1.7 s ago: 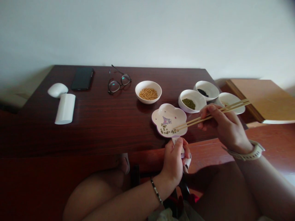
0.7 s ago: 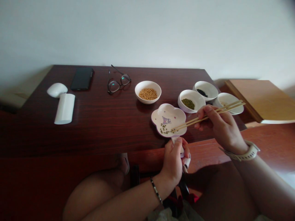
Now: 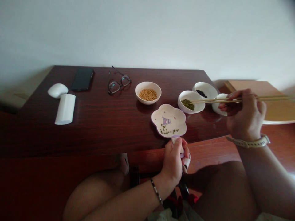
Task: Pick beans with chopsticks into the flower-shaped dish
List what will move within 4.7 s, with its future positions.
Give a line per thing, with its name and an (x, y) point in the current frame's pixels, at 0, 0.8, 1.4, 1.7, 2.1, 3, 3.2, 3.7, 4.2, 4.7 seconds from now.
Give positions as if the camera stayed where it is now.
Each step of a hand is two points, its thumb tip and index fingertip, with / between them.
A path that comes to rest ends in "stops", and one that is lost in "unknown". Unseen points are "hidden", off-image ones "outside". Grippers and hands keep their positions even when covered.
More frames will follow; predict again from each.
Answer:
pair of wooden chopsticks: (239, 100) (208, 115) (208, 115) (206, 115) (206, 116) (208, 115) (208, 115) (209, 114) (209, 115) (215, 111)
right hand: (243, 90)/(232, 100) (205, 106)/(200, 117) (205, 105)/(200, 118) (203, 106)/(199, 118) (203, 106)/(200, 118) (204, 106)/(200, 118) (205, 106)/(200, 118) (205, 106)/(202, 117) (206, 105)/(201, 117) (215, 101)/(211, 113)

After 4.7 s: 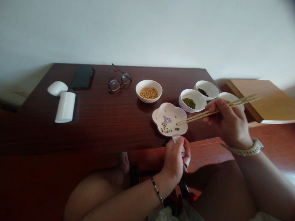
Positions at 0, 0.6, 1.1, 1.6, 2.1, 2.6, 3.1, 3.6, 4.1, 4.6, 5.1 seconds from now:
pair of wooden chopsticks: (217, 110) (238, 105) (214, 112) (214, 112) (212, 113) (214, 113) (213, 113) (212, 113) (214, 113) (212, 113) (217, 110)
right hand: (217, 99)/(213, 111) (236, 94)/(224, 106) (211, 103)/(205, 115) (211, 103)/(206, 116) (208, 103)/(203, 116) (209, 102)/(205, 115) (209, 103)/(204, 116) (208, 103)/(204, 116) (209, 104)/(205, 116) (207, 104)/(204, 116) (210, 102)/(207, 113)

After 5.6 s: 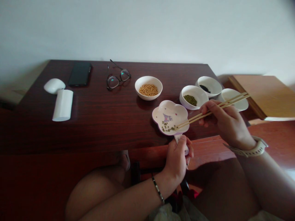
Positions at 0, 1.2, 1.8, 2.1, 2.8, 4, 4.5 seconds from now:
pair of wooden chopsticks: (212, 111) (206, 112) (212, 109) (214, 110) (215, 109) (215, 109) (213, 107)
right hand: (207, 102)/(203, 114) (206, 100)/(202, 110) (209, 99)/(205, 109) (209, 100)/(205, 109) (213, 99)/(208, 109) (211, 100)/(206, 110) (210, 99)/(205, 109)

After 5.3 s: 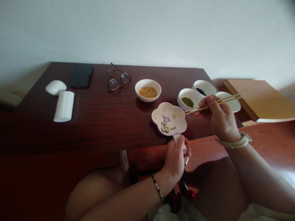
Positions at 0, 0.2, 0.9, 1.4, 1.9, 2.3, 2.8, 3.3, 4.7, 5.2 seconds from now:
pair of wooden chopsticks: (208, 106) (208, 106) (213, 105) (212, 106) (211, 105) (219, 102) (227, 99) (206, 110) stops
right hand: (207, 95)/(202, 106) (207, 96)/(201, 107) (210, 95)/(205, 106) (208, 97)/(204, 108) (207, 96)/(203, 107) (218, 93)/(216, 101) (226, 91)/(220, 100) (203, 101)/(201, 111) stops

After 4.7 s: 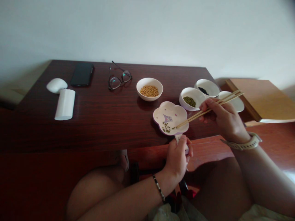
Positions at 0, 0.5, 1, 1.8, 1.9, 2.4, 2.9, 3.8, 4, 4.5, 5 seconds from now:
pair of wooden chopsticks: (210, 109) (210, 109) (210, 109) (202, 111) (203, 110) (203, 110) (202, 111) (201, 112) (200, 112) (198, 113) (195, 114)
right hand: (206, 99)/(203, 109) (207, 99)/(204, 110) (207, 99)/(204, 109) (197, 102)/(196, 112) (199, 101)/(197, 111) (201, 100)/(197, 109) (201, 101)/(197, 110) (198, 102)/(195, 112) (198, 102)/(195, 112) (196, 103)/(193, 113) (193, 104)/(190, 115)

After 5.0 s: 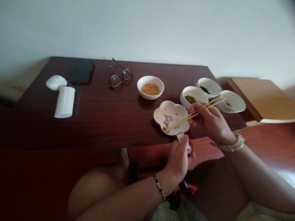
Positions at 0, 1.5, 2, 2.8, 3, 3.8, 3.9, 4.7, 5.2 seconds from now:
pair of wooden chopsticks: (196, 114) (194, 115) (192, 115) (189, 117) (190, 117) (189, 117) (189, 118) (195, 119) (213, 107)
flower-shaped dish with handle: (171, 118) (172, 119) (171, 121) (170, 125) stops
left hand: (188, 134)/(192, 146) (190, 135)/(192, 147) (191, 136)/(192, 149) (192, 138)/(196, 157) (193, 138)/(196, 156) (194, 137)/(195, 153) (193, 138)/(195, 153) (194, 137)/(195, 152) (195, 135)/(195, 148)
right hand: (195, 103)/(191, 114) (191, 105)/(189, 114) (190, 105)/(188, 115) (188, 106)/(185, 117) (187, 105)/(185, 117) (188, 105)/(185, 117) (188, 105)/(185, 117) (202, 105)/(194, 116) (222, 95)/(205, 106)

